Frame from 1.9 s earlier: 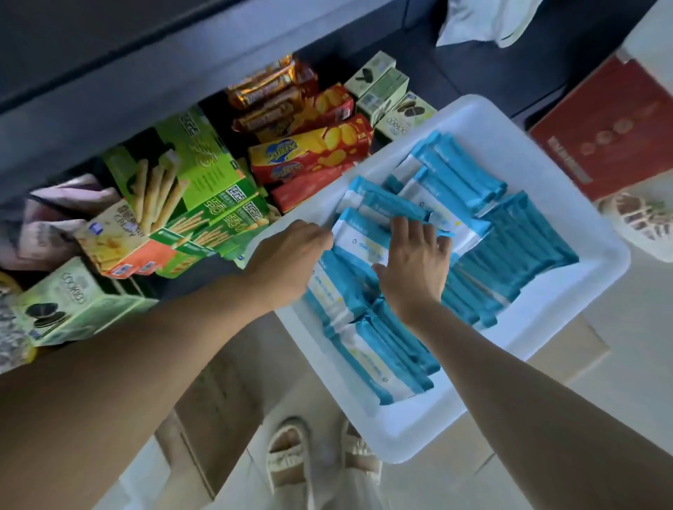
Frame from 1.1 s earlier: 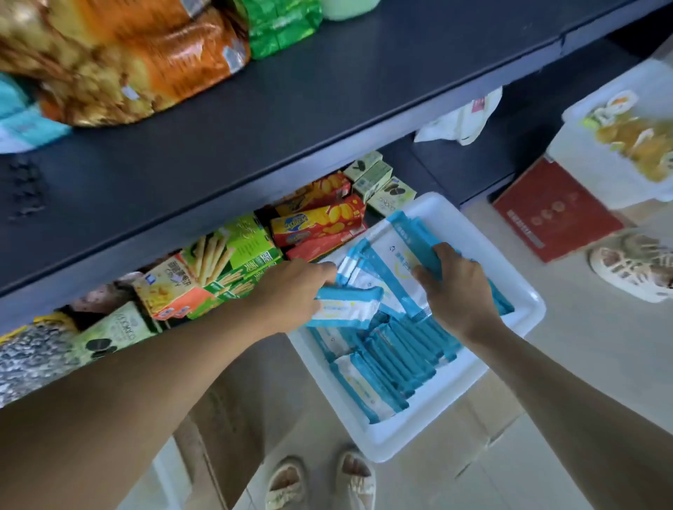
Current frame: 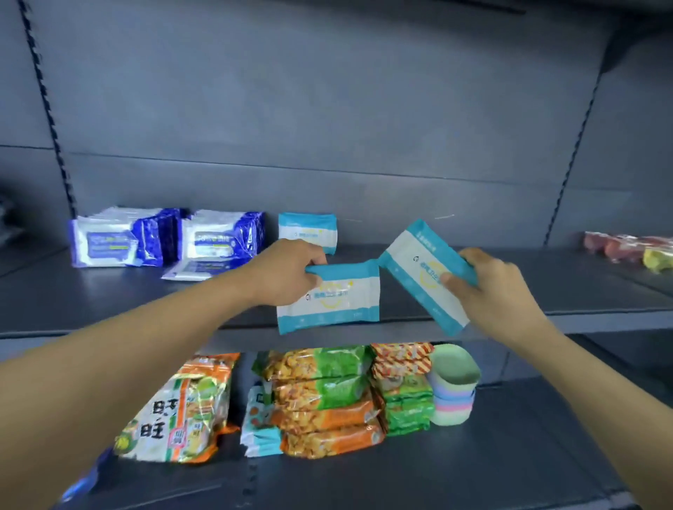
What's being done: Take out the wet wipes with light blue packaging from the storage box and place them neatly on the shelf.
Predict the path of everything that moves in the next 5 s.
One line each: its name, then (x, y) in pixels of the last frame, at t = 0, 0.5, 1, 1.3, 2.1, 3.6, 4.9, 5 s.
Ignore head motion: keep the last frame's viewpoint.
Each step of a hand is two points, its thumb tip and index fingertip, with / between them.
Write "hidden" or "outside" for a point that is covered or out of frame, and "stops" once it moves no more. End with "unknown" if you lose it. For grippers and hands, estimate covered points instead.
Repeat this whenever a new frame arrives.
light blue wet wipes pack: (329, 297) (307, 239) (301, 237) (284, 233) hidden hidden hidden hidden
light blue wet wipes pack: (431, 276) (367, 234) (349, 240) (312, 241) (310, 239) (310, 230) stops
left hand: (319, 275)/(322, 276) (297, 226)/(305, 226) (300, 237)/(297, 210) (274, 212)/(285, 200) (291, 244)/(287, 210) (444, 350)/(439, 342) outside outside
right hand: (444, 272)/(453, 272) (375, 229)/(384, 229) (352, 236)/(357, 236) (317, 239)/(321, 235) (328, 245)/(330, 218) (499, 386)/(501, 370) outside outside

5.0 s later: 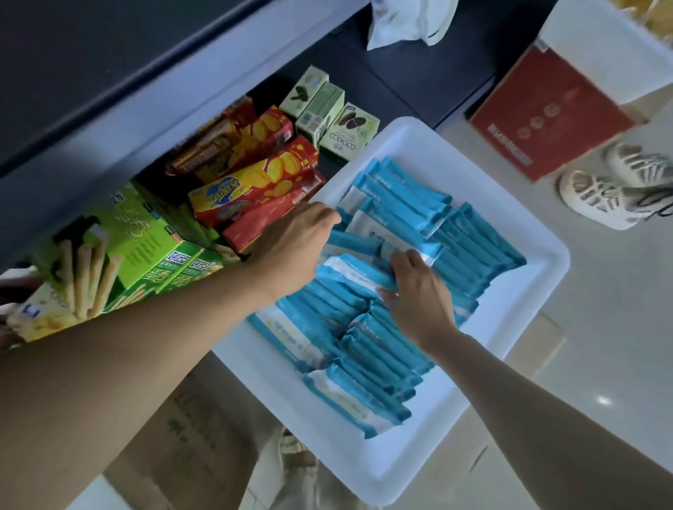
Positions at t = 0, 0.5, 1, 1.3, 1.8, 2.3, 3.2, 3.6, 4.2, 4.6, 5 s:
light blue wet wipes pack: (349, 245) (342, 261) hidden hidden hidden hidden hidden hidden hidden hidden hidden
light blue wet wipes pack: (360, 276) (427, 247) hidden hidden hidden hidden hidden hidden hidden hidden hidden
left hand: (301, 247)/(332, 217) (323, 249)/(319, 242) unknown
right hand: (380, 292)/(394, 273) (448, 256)/(461, 266) unknown

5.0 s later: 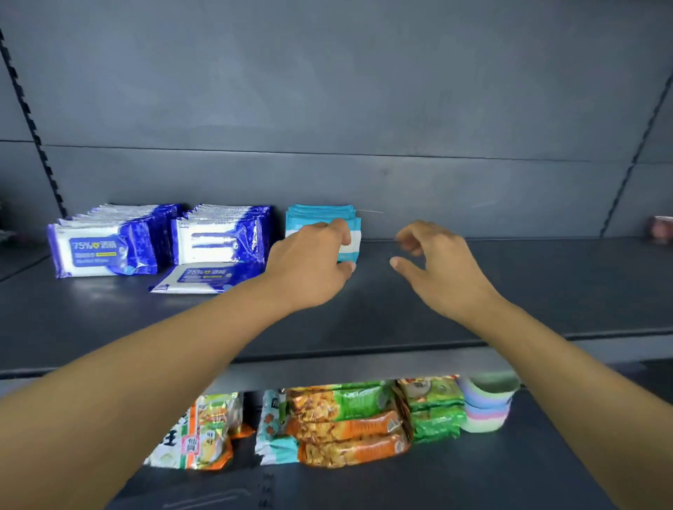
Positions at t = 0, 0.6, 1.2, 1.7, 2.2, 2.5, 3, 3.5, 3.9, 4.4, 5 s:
light blue wet wipes pack: hidden outside outside outside outside outside outside outside (336, 366) (235, 211) (253, 203)
light blue wet wipes pack: outside outside outside outside outside outside outside outside (511, 360) (337, 242) (323, 246)
left hand: (352, 259)/(346, 237) outside outside outside outside outside outside outside (303, 327)/(312, 335) (205, 217)/(217, 202) (228, 207)/(233, 196)
right hand: (390, 257)/(395, 239) outside outside outside outside outside outside outside (533, 353)/(529, 330) (342, 236)/(341, 229) (329, 237)/(331, 215)

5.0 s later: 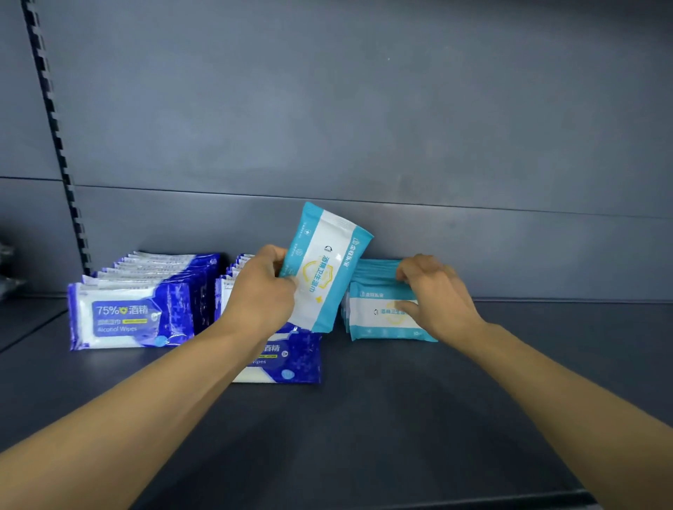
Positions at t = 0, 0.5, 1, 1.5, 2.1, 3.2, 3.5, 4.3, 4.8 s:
light blue wet wipes pack: (325, 267) (383, 279) (400, 320) (396, 313) (404, 321) stops
light blue wet wipes pack: (389, 312) (427, 329) hidden hidden hidden hidden hidden hidden hidden
left hand: (290, 269)/(297, 256) (370, 297)/(372, 279) (373, 340)/(355, 291) (370, 332)/(354, 279) (440, 360)/(425, 309) outside outside outside outside
right hand: (397, 301)/(400, 275) (401, 295)/(399, 287) (418, 300)/(411, 290) (422, 330)/(425, 280) (512, 343)/(505, 312) outside outside outside outside

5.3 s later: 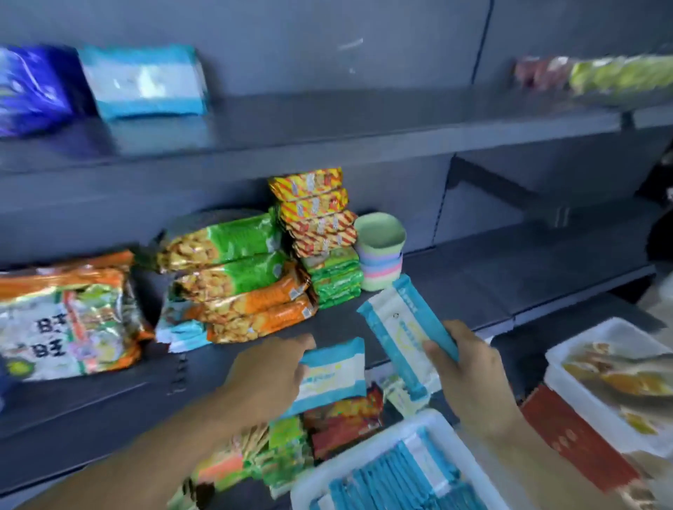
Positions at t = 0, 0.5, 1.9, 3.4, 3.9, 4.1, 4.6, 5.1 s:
light blue wet wipes pack: (408, 336) (268, 59) (125, 77) (136, 86) stops
light blue wet wipes pack: (326, 375) (130, 129) hidden hidden hidden hidden hidden hidden
light blue wet wipes pack: hidden hidden hidden (422, 452) (422, 452) (422, 452) (423, 448) (393, 477)
left hand: (309, 356)/(317, 342) (80, 96)/(102, 90) (96, 94)/(91, 34) (294, 254)/(298, 223) (375, 455)/(376, 437) (375, 476)/(382, 452) (353, 492)/(363, 476) (326, 499)/(344, 500)
right hand: (427, 339)/(436, 345) (307, 77)/(322, 87) (158, 76)/(156, 48) (333, 274)/(348, 249) (459, 509)/(468, 489) (448, 501)/(460, 482) (420, 468)/(441, 451) (400, 483)/(416, 492)

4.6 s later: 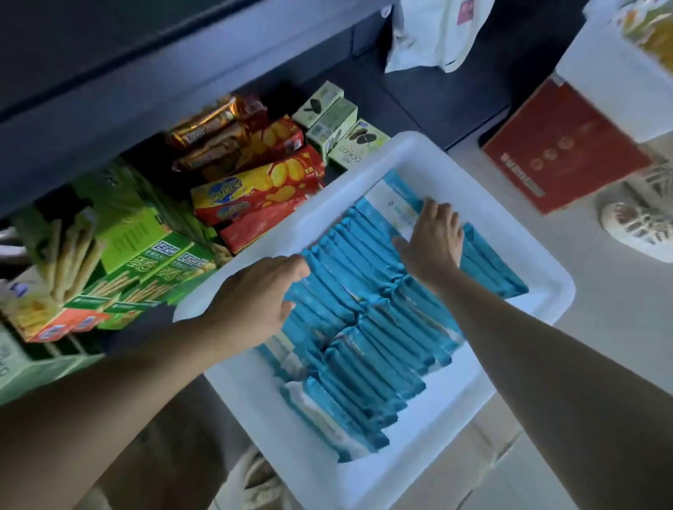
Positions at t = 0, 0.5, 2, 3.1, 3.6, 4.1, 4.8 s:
light blue wet wipes pack: (397, 206) (356, 259) hidden hidden hidden hidden hidden
left hand: (293, 298)/(305, 271) (253, 316)/(283, 308) unknown
right hand: (395, 234)/(426, 203) (369, 263)/(397, 269) unknown

